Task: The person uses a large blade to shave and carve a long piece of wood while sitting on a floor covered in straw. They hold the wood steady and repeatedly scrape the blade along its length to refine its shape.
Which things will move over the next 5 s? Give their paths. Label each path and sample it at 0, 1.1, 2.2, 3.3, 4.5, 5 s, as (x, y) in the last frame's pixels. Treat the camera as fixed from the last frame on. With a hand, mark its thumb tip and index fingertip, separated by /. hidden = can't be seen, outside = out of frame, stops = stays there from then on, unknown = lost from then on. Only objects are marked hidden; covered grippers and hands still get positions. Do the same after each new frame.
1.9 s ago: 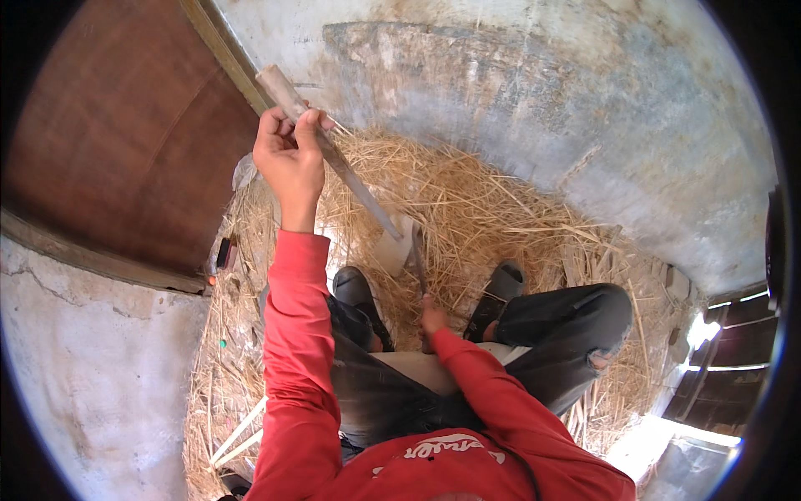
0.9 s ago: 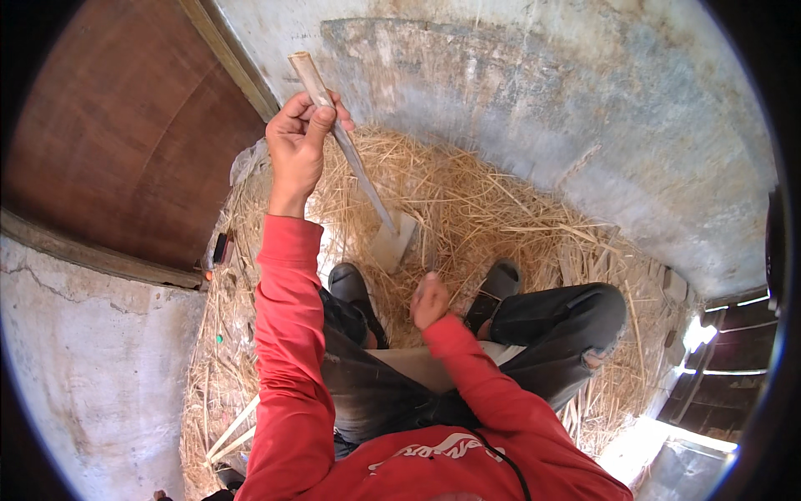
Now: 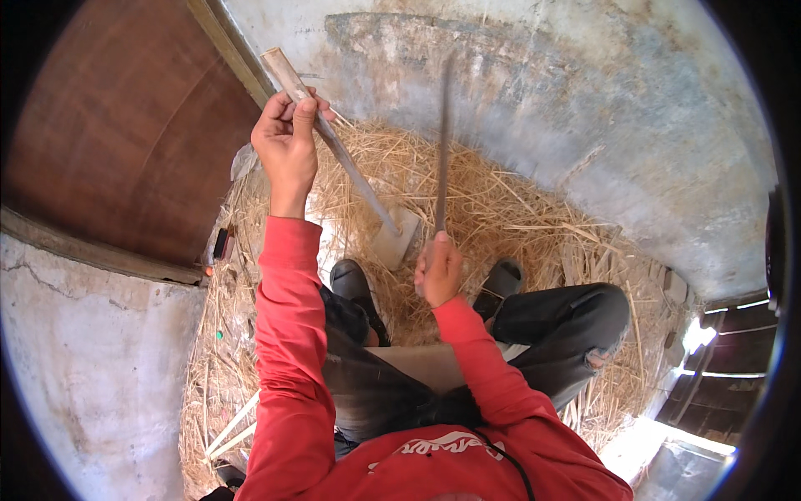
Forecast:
long bamboo strip: (339, 152) (336, 154) (332, 153) (334, 151) (338, 151) (321, 150)
machete: (443, 169) (440, 179) (440, 175) (448, 180) (469, 204) (495, 177)
left hand: (312, 98)/(313, 90) (304, 98)/(301, 96) (299, 98)/(296, 97) (308, 103)/(310, 96) (315, 99)/(319, 95) (286, 103)/(288, 96)
right hand: (439, 242)/(424, 262) (443, 242)/(426, 265) (440, 240)/(423, 261) (442, 252)/(423, 272) (443, 268)/(426, 283) (462, 247)/(443, 264)

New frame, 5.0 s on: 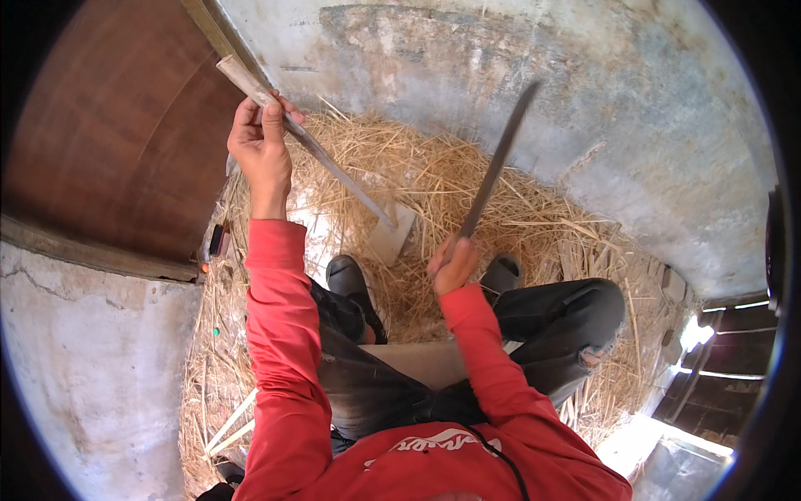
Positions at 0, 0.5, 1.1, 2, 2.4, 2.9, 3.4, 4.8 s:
long bamboo strip: (313, 148) (314, 152) (300, 162) (325, 173) (324, 172) (301, 167) (330, 152) (295, 153)
machete: (493, 173) (435, 195) (448, 209) (365, 202) (355, 186) (397, 225) (412, 232) (544, 205)
left hand: (277, 100)/(278, 92) (269, 105)/(269, 96) (253, 114)/(248, 114) (253, 106)/(291, 121) (252, 111)/(292, 129) (217, 131)/(262, 121) (297, 97)/(285, 91) (149, 218)/(155, 210)
right hand: (459, 244)/(440, 261) (426, 262)/(416, 280) (446, 252)/(432, 274) (398, 253)/(397, 282) (378, 244)/(377, 280) (416, 266)/(414, 290) (431, 273)/(425, 303) (479, 247)/(485, 247)

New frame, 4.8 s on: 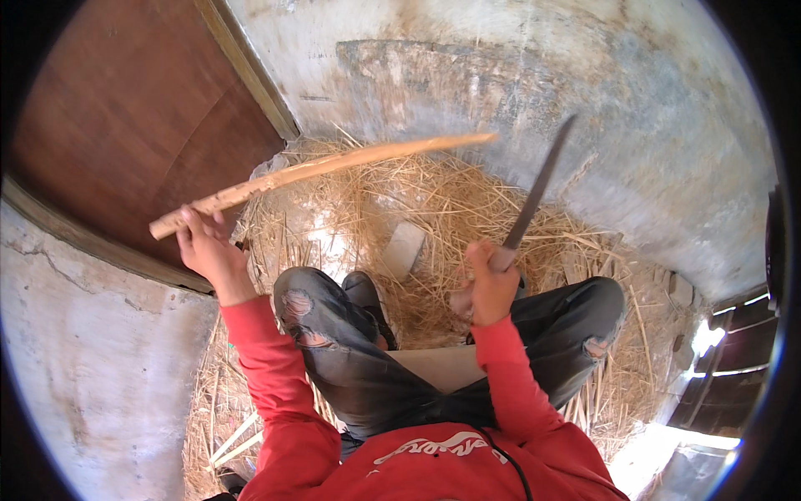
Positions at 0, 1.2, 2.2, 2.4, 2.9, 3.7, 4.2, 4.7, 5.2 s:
long bamboo strip: (319, 167) (429, 175) (566, 182) (552, 204) (465, 182) (363, 191) (347, 188) (344, 184) (359, 172)
machete: (532, 204) (446, 87) (703, 194) (674, 163) (595, 104) (549, 104) (445, 151) (418, 246) (415, 238)
left hand: (188, 211)/(193, 206) (429, 228)/(429, 220) (298, 221)/(280, 217) (428, 213)/(423, 189) (463, 200)/(464, 187) (352, 145)/(344, 129) (285, 106)/(316, 107) (273, 102)/(307, 138) (301, 106)/(328, 142)
right hand: (478, 244)/(484, 247) (425, 198)/(445, 197) (632, 172)/(646, 189) (597, 174)/(616, 186) (517, 170)/(542, 181) (494, 186)/(509, 196) (465, 206)/(477, 236) (441, 261)/(428, 290) (439, 279)/(430, 309)

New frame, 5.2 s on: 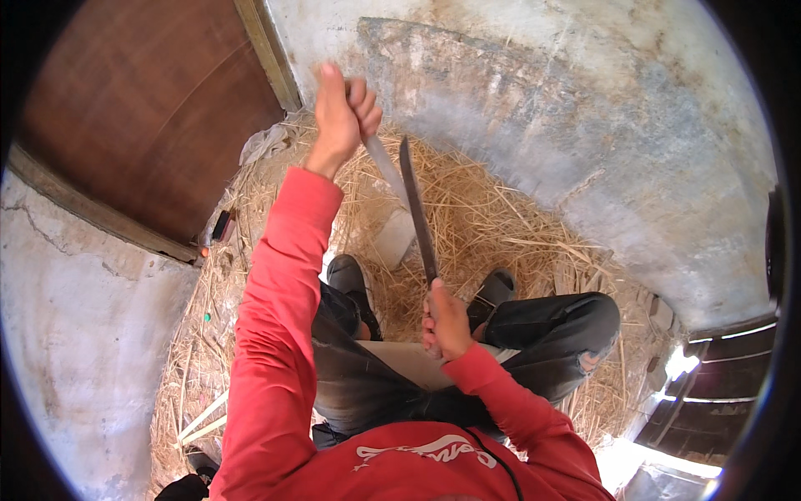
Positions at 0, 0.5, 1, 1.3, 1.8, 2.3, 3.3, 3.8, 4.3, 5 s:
long bamboo strip: (377, 152) (374, 147) (376, 151) (373, 146) (362, 147) (340, 145) (362, 145) (353, 150) (334, 151) (338, 152)
machete: (422, 228) (565, 156) (560, 140) (457, 205) (459, 151) (412, 265) (426, 256) (536, 186) (481, 157) (499, 191)
left hand: (326, 71)/(347, 114) (325, 48)/(344, 103) (343, 40)/(353, 99) (349, 38)/(357, 95) (325, 42)/(339, 95) (285, 51)/(308, 99) (308, 51)/(328, 104) (288, 58)/(313, 109) (261, 58)/(290, 105) (274, 59)/(296, 104)
right hand: (443, 274)/(429, 304) (534, 258)/(481, 271) (557, 218)/(503, 251) (452, 275)/(434, 297) (461, 232)/(436, 269) (428, 278)/(420, 305) (435, 281)/(421, 305) (458, 269)/(437, 283) (464, 252)/(441, 276) (429, 273)/(411, 286)

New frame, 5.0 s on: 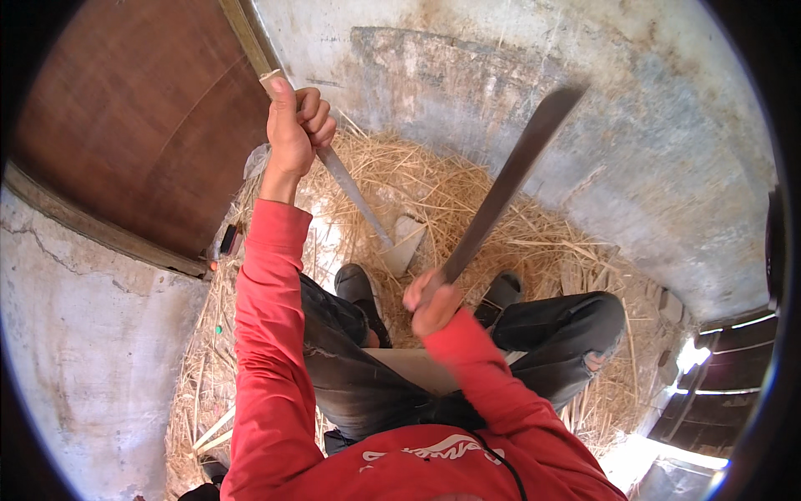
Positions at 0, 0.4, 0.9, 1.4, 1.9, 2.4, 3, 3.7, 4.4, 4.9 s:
long bamboo strip: (337, 168) (332, 169) (341, 169) (351, 168) (336, 172) (327, 175) (341, 168) (347, 167) (339, 158) (382, 164)
machete: (499, 197) (422, 191) (473, 235) (519, 165) (435, 189) (416, 219) (430, 200) (504, 154) (589, 153) (482, 222)
right hand: (432, 280)/(416, 293) (438, 253)/(426, 278) (465, 290)/(443, 308) (489, 249)/(458, 267) (444, 249)/(434, 274) (432, 261)/(428, 285) (443, 254)/(431, 276) (486, 238)/(451, 253) (561, 249)/(508, 269) (454, 290)/(435, 310)

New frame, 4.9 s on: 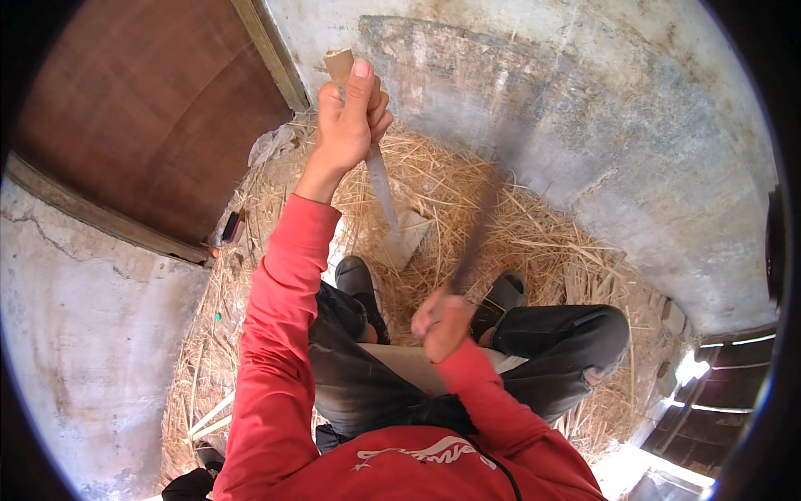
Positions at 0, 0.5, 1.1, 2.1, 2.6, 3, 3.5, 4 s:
long bamboo strip: (376, 162) (356, 166) (337, 168) (347, 162) (357, 163) (348, 173) (348, 165) (359, 172)
machete: (483, 223) (407, 205) (404, 219) (412, 272) (487, 194) (411, 282) (505, 209) (505, 172)
left hand: (354, 57)/(347, 111) (313, 63)/(321, 116) (285, 70)/(298, 121) (293, 69)/(307, 124) (307, 70)/(323, 124) (289, 76)/(320, 102) (297, 73)/(316, 98) (319, 65)/(330, 91)
right hand: (450, 294)/(430, 313) (422, 288)/(414, 312) (426, 261)/(419, 296) (429, 297)/(423, 320) (442, 285)/(429, 308) (421, 303)/(420, 329) (440, 289)/(423, 299) (476, 259)/(446, 279)

